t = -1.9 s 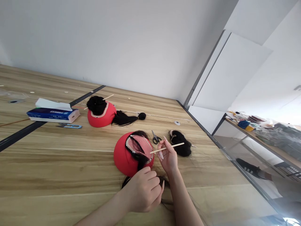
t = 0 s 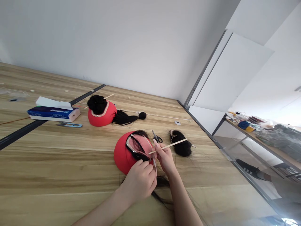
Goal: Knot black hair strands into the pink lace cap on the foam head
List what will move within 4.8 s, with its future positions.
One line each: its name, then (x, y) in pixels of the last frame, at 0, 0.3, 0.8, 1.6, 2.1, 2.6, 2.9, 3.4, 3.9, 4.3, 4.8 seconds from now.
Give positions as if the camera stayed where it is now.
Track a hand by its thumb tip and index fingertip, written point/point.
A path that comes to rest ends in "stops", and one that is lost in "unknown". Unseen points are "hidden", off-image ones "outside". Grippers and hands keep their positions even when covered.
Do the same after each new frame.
wooden-handled ventilating needle: (168, 146) (168, 146) (168, 147) (167, 146) (168, 146) (168, 146) (168, 146) (170, 144) (171, 144) (172, 145) (186, 138)
left hand: (155, 174)/(152, 180) (155, 174)/(152, 180) (155, 174)/(152, 180) (155, 174)/(152, 180) (155, 174)/(152, 180) (155, 174)/(152, 180) (154, 174)/(152, 180) (155, 174)/(153, 180) (158, 178)/(153, 185) (159, 181)/(154, 187) (163, 185)/(157, 190)

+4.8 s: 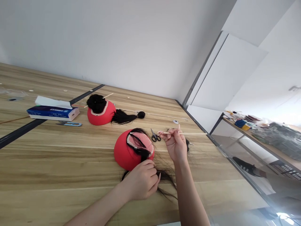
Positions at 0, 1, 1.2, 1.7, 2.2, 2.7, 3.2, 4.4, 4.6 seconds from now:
wooden-handled ventilating needle: (182, 134) (272, 177) (248, 183) (168, 173) (166, 173) (184, 172) (163, 180) (214, 172) (169, 166)
long loose bundle of black hair: (161, 176) (161, 177) (161, 176) (161, 176) (159, 176) (160, 177) (160, 189) (159, 177) (159, 177)
left hand: (161, 179)/(155, 184) (156, 174)/(151, 186) (160, 183)/(155, 193) (161, 186)/(155, 191) (159, 184)/(155, 189) (160, 187)/(154, 193) (161, 194)/(155, 201) (162, 195)/(154, 203) (162, 196)/(156, 202)
right hand: (176, 130)/(171, 133) (273, 196)/(255, 212) outside (154, 153)/(151, 149) (155, 156)/(150, 149) (164, 152)/(160, 152) (145, 157)/(148, 162) (194, 135)/(189, 136) (161, 140)/(161, 147)

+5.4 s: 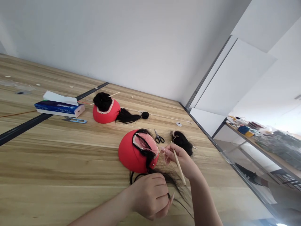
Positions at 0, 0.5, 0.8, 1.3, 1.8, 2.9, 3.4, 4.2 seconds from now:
wooden-handled ventilating needle: (179, 166) (193, 186) (184, 199) (167, 171) (158, 173) (175, 163) (169, 163) (162, 128)
long loose bundle of black hair: (166, 180) (165, 178) (165, 179) (167, 188) (167, 189) (165, 181) (157, 180) (158, 179)
left hand: (169, 199)/(161, 205) (165, 184)/(160, 189) (166, 193)/(160, 195) (170, 196)/(163, 200) (169, 197)/(162, 201) (169, 200)/(160, 206) (169, 200)/(159, 208) (170, 199)/(161, 206)
right hand: (164, 149)/(165, 155) (175, 156)/(175, 165) (163, 203)/(169, 214) (163, 152)/(159, 155) (156, 156)/(153, 154) (166, 154)/(166, 152) (161, 149)/(159, 153) (148, 117)/(149, 122)

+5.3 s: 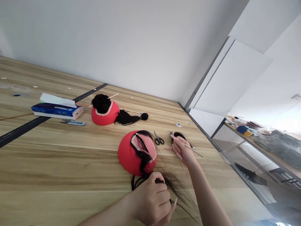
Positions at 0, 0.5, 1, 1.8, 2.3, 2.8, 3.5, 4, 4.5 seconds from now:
wooden-handled ventilating needle: (188, 147) (188, 157) (186, 178) (184, 182) (156, 152) (180, 155) (183, 153) (174, 153) (175, 153)
long loose bundle of black hair: (159, 181) (159, 181) (155, 180) (141, 204) (162, 183) (167, 186) (142, 197) stops
left hand: (172, 202)/(163, 210) (171, 201)/(162, 209) (168, 202)/(161, 210) (164, 184)/(157, 187) (160, 189)/(153, 199) (171, 194)/(162, 201) (158, 171)/(155, 180) stops
right hand: (174, 137)/(179, 145) (164, 144)/(170, 155) (162, 159)/(166, 175) (171, 161)/(169, 156) (144, 144)/(146, 139) (170, 141)/(165, 140) (166, 143)/(165, 148) (156, 149)/(157, 154) (156, 148)/(156, 154)

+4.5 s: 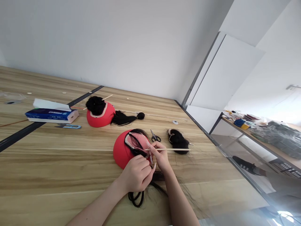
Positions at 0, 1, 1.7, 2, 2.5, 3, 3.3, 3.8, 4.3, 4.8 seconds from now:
wooden-handled ventilating needle: (168, 149) (167, 148) (168, 147) (168, 147) (165, 143) (164, 144) (164, 145) (164, 145) (163, 146) (161, 142)
long loose bundle of black hair: (136, 195) (136, 195) (137, 195) (137, 195) (137, 195) (132, 174) (120, 163) (115, 165) (126, 171) (135, 187)
left hand: (152, 169)/(149, 177) (152, 169)/(148, 177) (152, 169)/(148, 178) (153, 169)/(148, 178) (152, 169)/(148, 178) (130, 147)/(132, 158) (103, 129)/(107, 137) (100, 129)/(100, 133) (112, 129)/(106, 144) (139, 157)/(138, 167)
right hand: (149, 146)/(150, 151) (150, 144)/(151, 152) (149, 144)/(150, 152) (150, 144)/(151, 151) (154, 139)/(149, 149) (156, 141)/(149, 149) (155, 141)/(148, 150) (155, 142)/(147, 151) (153, 142)/(145, 151) (149, 144)/(145, 149)

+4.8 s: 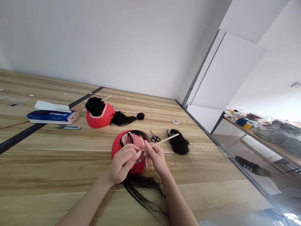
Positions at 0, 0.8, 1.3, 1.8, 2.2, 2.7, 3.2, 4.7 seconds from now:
long loose bundle of black hair: (132, 188) (131, 186) (132, 186) (132, 187) (134, 188) (138, 191) (145, 200) (143, 201)
left hand: (136, 157)/(135, 168) (135, 157)/(132, 165) (136, 155)/(135, 159) (134, 156)/(135, 160) (133, 161)/(137, 163) (143, 167)/(142, 173) (152, 178)/(148, 188) (152, 179)/(147, 185)
right hand: (147, 145)/(143, 150) (148, 144)/(144, 149) (149, 143)/(144, 149) (150, 142)/(145, 148) (152, 141)/(147, 147) stops

